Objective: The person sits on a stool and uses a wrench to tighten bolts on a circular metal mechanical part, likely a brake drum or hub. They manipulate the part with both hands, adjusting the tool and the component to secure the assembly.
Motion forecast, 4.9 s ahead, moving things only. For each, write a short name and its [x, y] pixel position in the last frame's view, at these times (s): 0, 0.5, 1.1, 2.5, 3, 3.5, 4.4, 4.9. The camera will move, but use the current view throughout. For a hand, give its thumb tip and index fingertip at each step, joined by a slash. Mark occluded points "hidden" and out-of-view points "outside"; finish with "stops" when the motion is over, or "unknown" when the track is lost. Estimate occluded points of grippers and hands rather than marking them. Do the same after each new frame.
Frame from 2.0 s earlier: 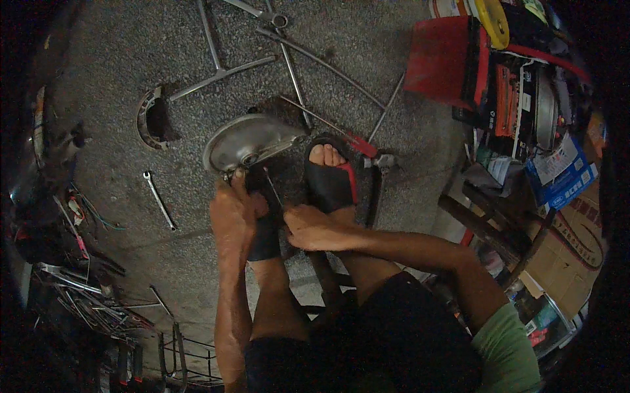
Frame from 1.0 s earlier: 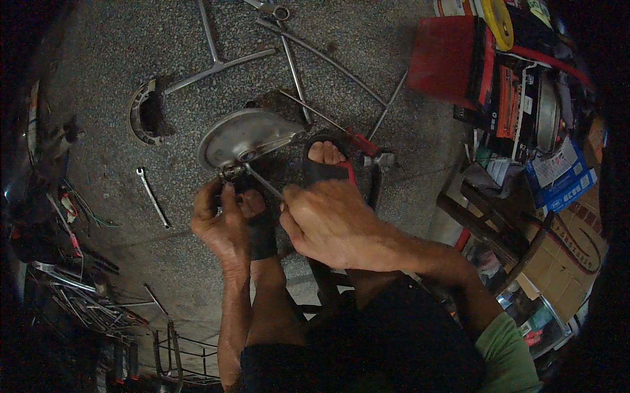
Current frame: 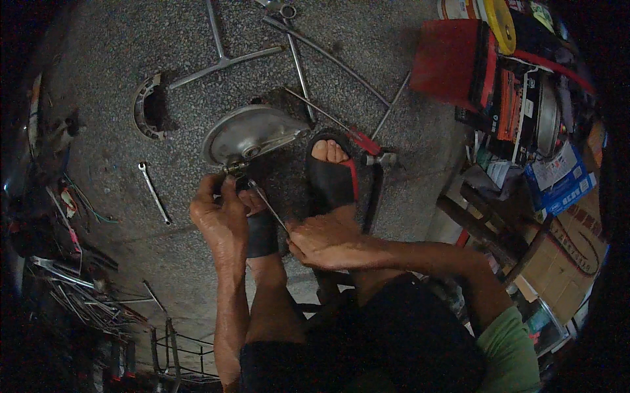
long steel wrench: [288, 234] [291, 205] [278, 202] [286, 202] [284, 193] [276, 193] [279, 194] [273, 185]
right hand: [290, 246]/[296, 234] [291, 212]/[306, 209] [281, 223]/[284, 209] [286, 214]/[292, 207] [279, 199]/[296, 192] [278, 210]/[280, 196] [275, 202]/[288, 195] [280, 207]/[278, 183]

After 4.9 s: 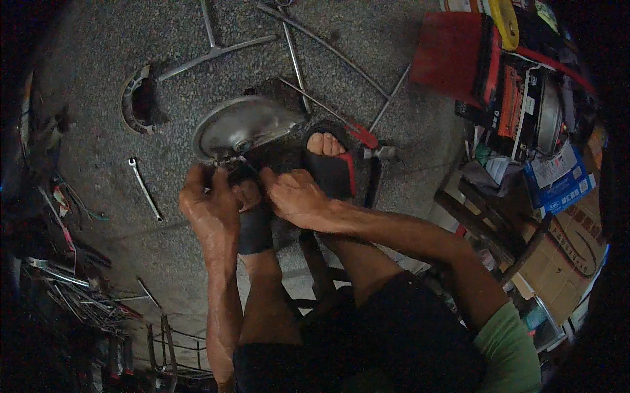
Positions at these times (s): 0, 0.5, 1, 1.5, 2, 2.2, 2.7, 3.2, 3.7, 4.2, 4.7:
long steel wrench: [265, 180] [273, 198] [267, 194] [258, 183] [268, 173] [266, 176] [270, 176] [281, 190] [281, 199] [284, 180] [273, 178]
right hand: [273, 202]/[270, 177] [273, 211]/[284, 201] [271, 214]/[272, 198] [274, 200]/[265, 186] [277, 192]/[273, 182] [274, 199]/[270, 181] [278, 197]/[276, 180] [283, 204]/[286, 194] [274, 205]/[290, 202] [281, 181]/[299, 179] [268, 182]/[289, 176]

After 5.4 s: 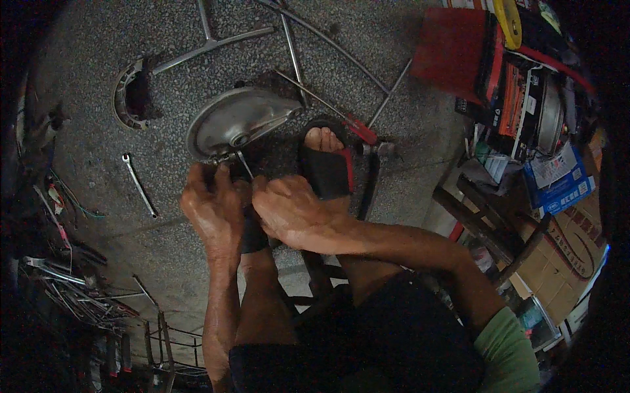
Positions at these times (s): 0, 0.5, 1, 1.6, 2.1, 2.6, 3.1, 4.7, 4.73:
long steel wrench: [258, 190] [274, 185] [271, 185] [268, 189] [266, 180] [283, 184] [274, 183] [275, 189] [274, 189]
right hand: [259, 207]/[259, 187] [275, 204]/[279, 189] [267, 187]/[282, 183] [261, 196]/[281, 191] [270, 203]/[273, 190] [279, 196]/[287, 187] [267, 190]/[287, 184] [272, 200]/[278, 194] [274, 201]/[281, 196]

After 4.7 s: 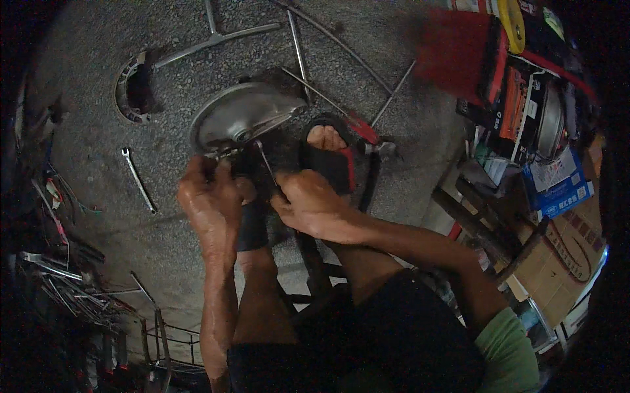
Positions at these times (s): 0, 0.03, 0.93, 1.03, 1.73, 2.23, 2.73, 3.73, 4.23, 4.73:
long steel wrench: [278, 186] [276, 186] [263, 174] [263, 172] [275, 185] [262, 178] [271, 190] [270, 175] [277, 181] [276, 179]
right hand: [274, 197]/[280, 191] [276, 198]/[283, 193] [266, 188]/[268, 174] [262, 184]/[265, 172] [270, 187]/[286, 184] [264, 191]/[269, 180] [271, 201]/[280, 195] [274, 188]/[274, 177] [277, 192]/[282, 185] [269, 183]/[288, 179]

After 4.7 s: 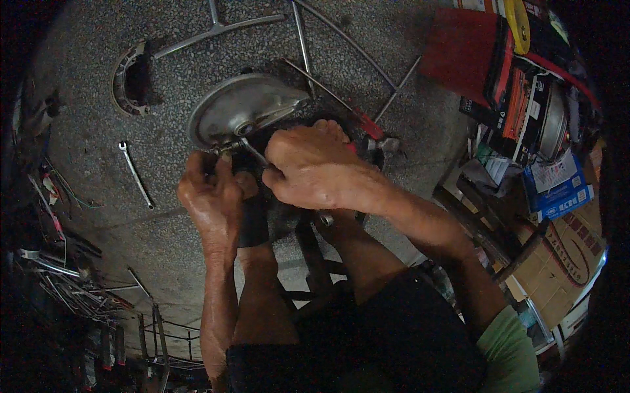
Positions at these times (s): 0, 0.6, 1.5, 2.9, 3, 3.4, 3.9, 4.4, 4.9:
long steel wrench: [279, 174] [272, 170] [284, 173] [273, 155] [272, 160] [266, 168] [279, 162] [277, 176] [278, 173]
right hand: [271, 178]/[291, 174] [271, 186]/[275, 173] [276, 170]/[293, 168] [250, 159]/[281, 162] [252, 163]/[281, 164] [269, 184]/[266, 169] [279, 172]/[284, 167] [273, 184]/[288, 185] [267, 175]/[291, 166]

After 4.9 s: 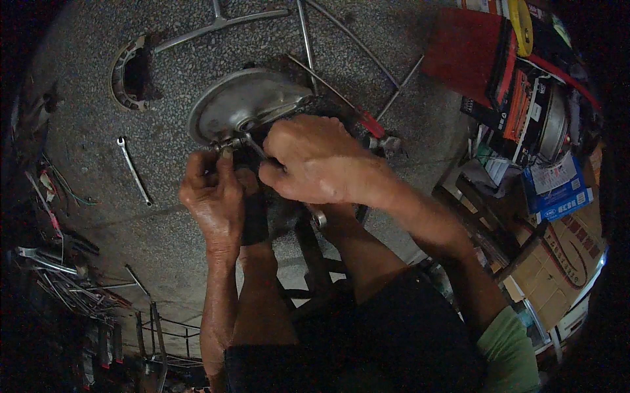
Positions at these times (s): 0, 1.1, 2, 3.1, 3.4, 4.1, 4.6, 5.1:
long steel wrench: [279, 171] [263, 164] [286, 176] [262, 167] [277, 158] [277, 176] [286, 183] [300, 183]
left hand: [225, 154]/[223, 165] [221, 154]/[220, 165] [225, 154]/[227, 161] [222, 155]/[219, 166] [222, 151]/[219, 160] [216, 152]/[215, 148] stops
right hand: [267, 172]/[291, 163] [262, 174]/[270, 165] [270, 170]/[300, 168] [266, 182]/[273, 175] [272, 170]/[284, 169] [253, 132]/[261, 139] [242, 140]/[245, 146] [262, 162]/[264, 156]

